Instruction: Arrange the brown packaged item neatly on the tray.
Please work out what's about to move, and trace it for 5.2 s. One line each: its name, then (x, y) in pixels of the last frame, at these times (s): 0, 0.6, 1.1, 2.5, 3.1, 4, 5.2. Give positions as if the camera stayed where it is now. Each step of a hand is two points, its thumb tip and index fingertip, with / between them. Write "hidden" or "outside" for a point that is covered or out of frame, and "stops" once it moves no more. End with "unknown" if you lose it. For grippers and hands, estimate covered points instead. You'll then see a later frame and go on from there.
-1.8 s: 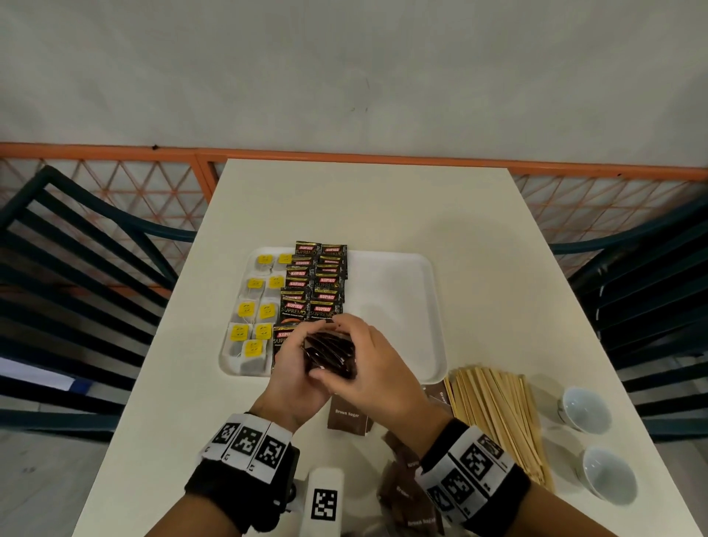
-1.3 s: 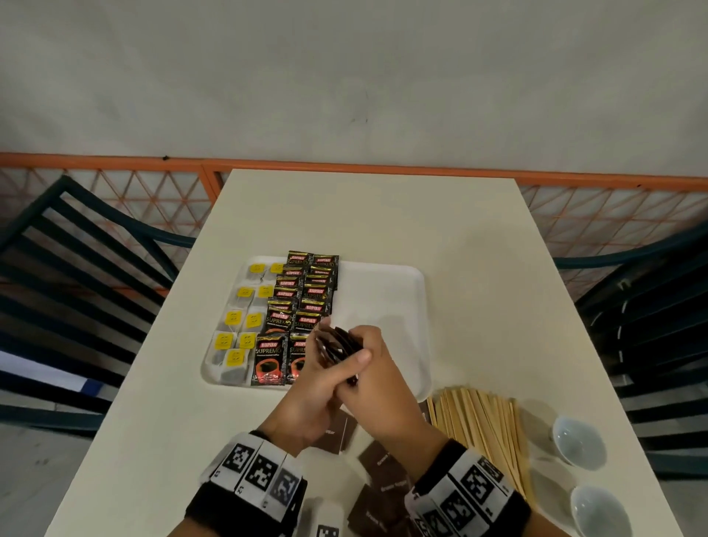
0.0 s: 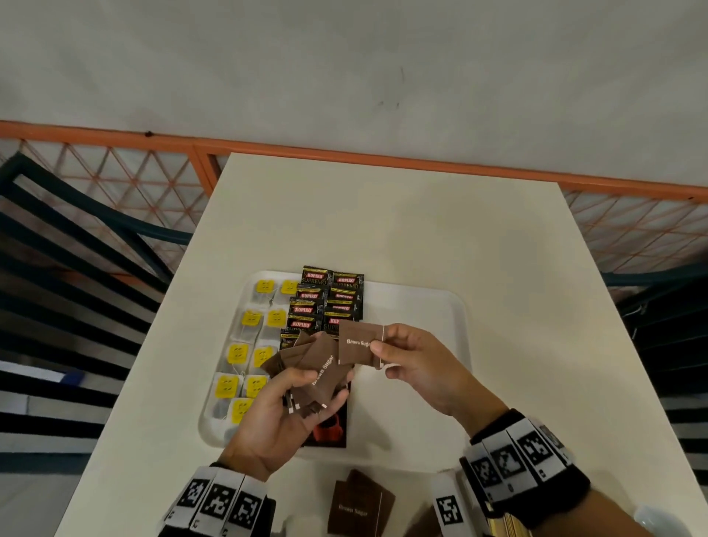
stack of brown sugar packets: (310, 371) (281, 364) (298, 357) (288, 363) (304, 359) (291, 363) (295, 371)
brown sugar packet: (361, 343) (381, 289) (379, 284) (380, 279) stops
left hand: (326, 387)/(338, 348) (285, 374)/(295, 340) (308, 359)/(312, 331) (290, 364)/(304, 336) (311, 357)/(316, 336) (294, 357)/(305, 340) (302, 359)/(310, 342)
right hand: (371, 346)/(369, 344) (390, 288)/(397, 283) (378, 281)/(389, 273) (387, 299)/(394, 299) (337, 320)/(336, 329) (395, 311)/(397, 310) (363, 340)/(354, 330)

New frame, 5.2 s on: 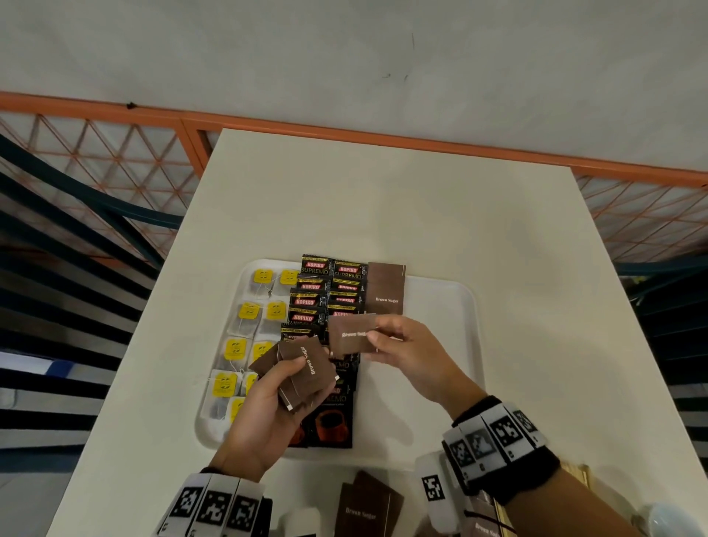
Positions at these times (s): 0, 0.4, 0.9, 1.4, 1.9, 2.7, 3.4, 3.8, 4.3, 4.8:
stack of brown sugar packets: (299, 371) (302, 373) (311, 369) (313, 366) (312, 361) (304, 366) (315, 364) (310, 380) (306, 369) (306, 376)
brown sugar packet: (353, 333) (390, 311) (383, 311) (385, 311) (385, 311) (385, 311) hidden hidden hidden hidden
brown sugar packet: hidden hidden hidden (341, 354) (342, 377) (386, 328) stops
brown sugar packet: hidden hidden hidden hidden hidden hidden hidden (343, 342) (341, 360) (350, 370)
left hand: (307, 359)/(314, 339) (314, 370)/(316, 342) (316, 367)/(320, 339) (326, 363)/(329, 339) (329, 364)/(331, 336) (314, 364)/(323, 348) (328, 368)/(332, 347) (320, 351)/(335, 346) (330, 367)/(327, 338) (333, 374)/(331, 356)
right hand: (370, 336)/(361, 325) (403, 314)/(405, 307) (398, 309)/(410, 296) (348, 350)/(345, 342) (354, 358)/(352, 338) (397, 323)/(399, 320) (384, 311)/(386, 315) (353, 350)/(356, 346) (359, 363)/(358, 349) (363, 368)/(354, 364)

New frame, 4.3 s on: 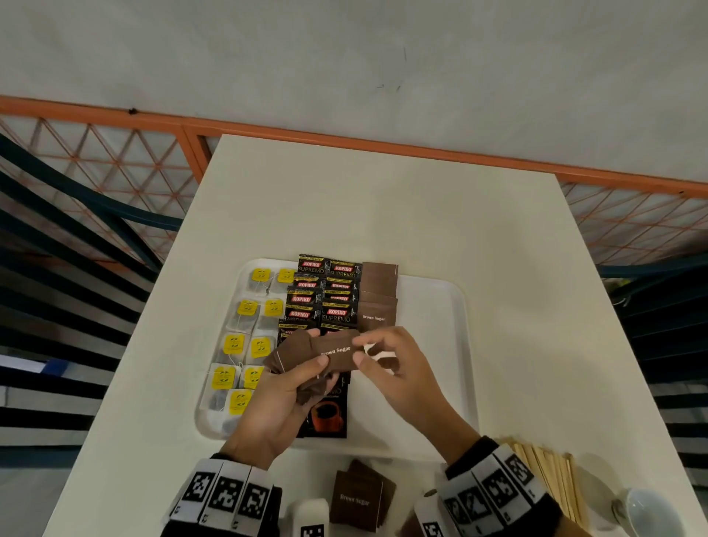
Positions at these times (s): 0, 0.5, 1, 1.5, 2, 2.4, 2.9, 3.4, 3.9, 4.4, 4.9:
stack of brown sugar packets: (303, 360) (303, 367) (290, 367) (303, 366) (311, 362) (285, 374) (292, 382) (311, 378) (298, 392) (299, 394) (314, 386)
brown sugar packet: (336, 351) (345, 362) (381, 327) (375, 328) (376, 326) (377, 324) (377, 324) hidden hidden hidden hidden
brown sugar packet: hidden hidden hidden hidden hidden (360, 357) (377, 341) (375, 340) (375, 340) (375, 340) hidden
brown sugar packet: hidden hidden hidden hidden hidden hidden hidden hidden (346, 367) (373, 347) (369, 350)
left hand: (326, 359)/(323, 331) (328, 365)/(327, 348) (294, 359)/(312, 339) (310, 362)/(318, 339) (321, 364)/(319, 339) (302, 362)/(306, 349) (297, 370)/(309, 357) (322, 372)/(326, 357) (311, 375)/(314, 362) (302, 390)/(312, 365) (323, 385)/(324, 368)
right hand: (353, 354)/(352, 341) (357, 360)/(348, 357) (390, 326)/(391, 327) (384, 325)/(395, 321) (356, 324)/(353, 330) (374, 353)/(370, 346) (391, 340)/(394, 335) (375, 333)/(375, 337) (361, 376)/(358, 374) (382, 355)/(387, 354) (374, 346)/(377, 355)

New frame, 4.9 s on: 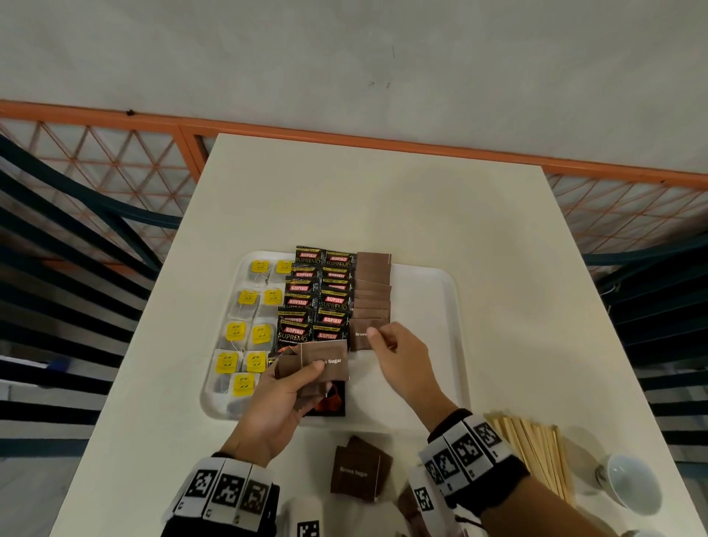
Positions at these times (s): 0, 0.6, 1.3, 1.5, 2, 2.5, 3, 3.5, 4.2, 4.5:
stack of brown sugar packets: (313, 365) (291, 385) (309, 377) (307, 382) (303, 385) (324, 378) hidden hidden hidden hidden
brown sugar packet: hidden hidden hidden (330, 375) (368, 361) (366, 360) (369, 352) hidden hidden hidden
pile of brown sugar packets: hidden (415, 520) (415, 520) (415, 520) (415, 520) (415, 520) (415, 520) (415, 520) outside outside
left hand: (322, 364)/(322, 349) (300, 379)/(309, 358) (316, 374)/(317, 359) (324, 376)/(325, 361) (306, 382)/(310, 367) (320, 372)/(319, 364) (351, 378)/(351, 361) (354, 436)/(360, 412) (367, 492)/(382, 434) (365, 484)/(376, 433)
right hand: (370, 328)/(372, 337) (385, 356)/(384, 362) (370, 340)/(374, 345) (342, 376)/(341, 373) (382, 363)/(383, 361) (371, 356)/(374, 358) (383, 378)/(390, 373) (384, 373)/(384, 364) outside/(409, 465) outside/(408, 461)

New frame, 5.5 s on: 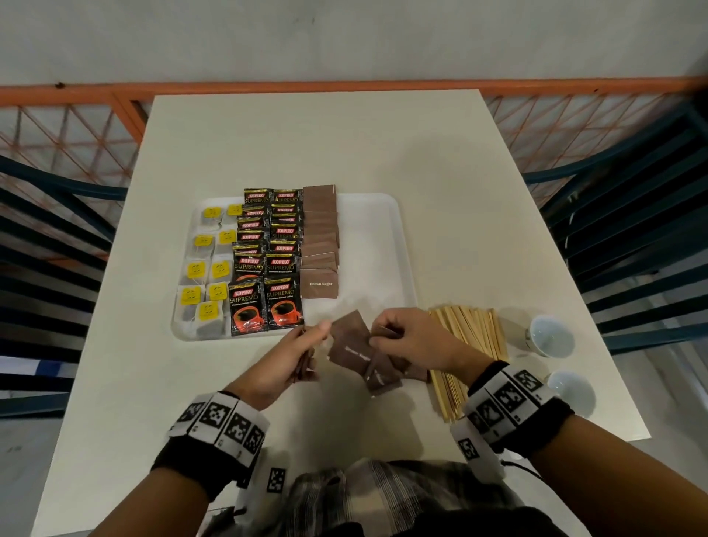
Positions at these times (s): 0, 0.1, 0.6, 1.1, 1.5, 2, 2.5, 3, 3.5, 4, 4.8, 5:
bunch of brown sugar packets: (304, 360) (332, 343) (313, 343) (266, 352) (261, 354) (261, 359) (271, 355) (313, 377) (321, 381) (295, 355) (253, 324) (237, 326)
few brown sugar packets: (414, 370) (414, 370) (407, 361) (401, 354) (370, 378) (386, 379) (386, 379) (364, 363) (354, 365) (337, 339) hidden hidden
brown sugar packet: hidden hidden hidden hidden hidden hidden hidden hidden hidden hidden (300, 316) (314, 300)
wooden stir stick: hidden hidden hidden hidden (368, 401) (423, 393) hidden hidden hidden hidden hidden hidden
left hand: (335, 320)/(334, 336) (331, 312)/(348, 321) (322, 341)/(329, 329) (281, 358)/(290, 331) (275, 359)/(283, 331) (278, 359)/(282, 337) (284, 354)/(293, 338) (321, 372)/(324, 355) (321, 373)/(331, 339) (307, 360)/(301, 334) (279, 322)/(275, 305) (251, 321)/(250, 300)
right hand: (371, 341)/(377, 343) (355, 331)/(362, 336) (321, 320)/(310, 309) (397, 388)/(409, 358) (369, 412)/(381, 359) (414, 379)/(407, 364) (431, 358)/(418, 346) (367, 383)/(362, 354) (357, 372)/(353, 342) (344, 339)/(343, 336) (314, 321)/(311, 318) (329, 302)/(325, 299)

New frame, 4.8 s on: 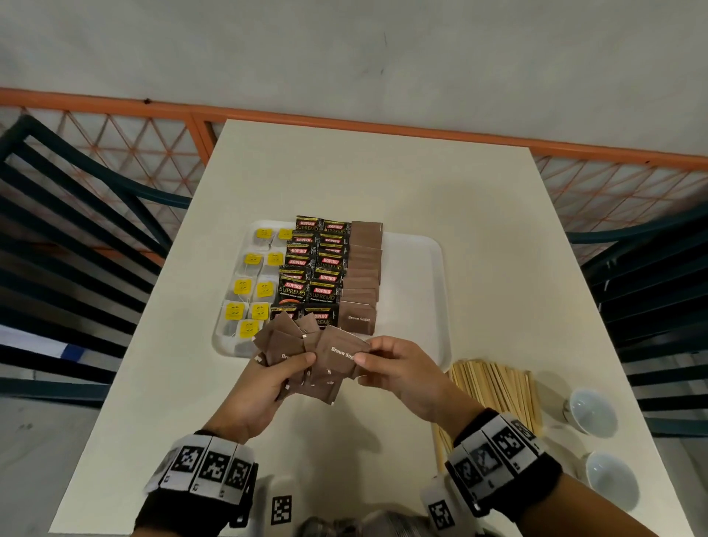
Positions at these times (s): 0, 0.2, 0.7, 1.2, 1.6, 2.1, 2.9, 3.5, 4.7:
bunch of brown sugar packets: (299, 354) (282, 353) (264, 352) (281, 348) (280, 349) (284, 344) (279, 352) (280, 341) (283, 338)
brown sugar packet: (342, 352) (355, 336) (355, 323) (354, 331) (355, 326) hidden hidden hidden hidden
brown sugar packet: hidden hidden hidden hidden hidden (313, 343) (355, 339) hidden hidden
brown sugar packet: hidden hidden hidden hidden hidden hidden (301, 375) (308, 362) (342, 351)
left hand: (323, 356)/(320, 337) (295, 349)/(296, 328) (275, 353)/(276, 334) (290, 348)/(295, 328) (288, 348)/(294, 329) (299, 344)/(306, 323) (292, 356)/(293, 344) (298, 344)/(303, 336) (301, 341)/(305, 331)
right hand: (354, 359)/(352, 356) (369, 341)/(365, 337) (367, 321)/(380, 310) (363, 322)/(380, 313) (364, 321)/(379, 307) (320, 343)/(322, 339) (357, 330)/(359, 323) (316, 353)/(314, 345) (326, 338)/(332, 335)

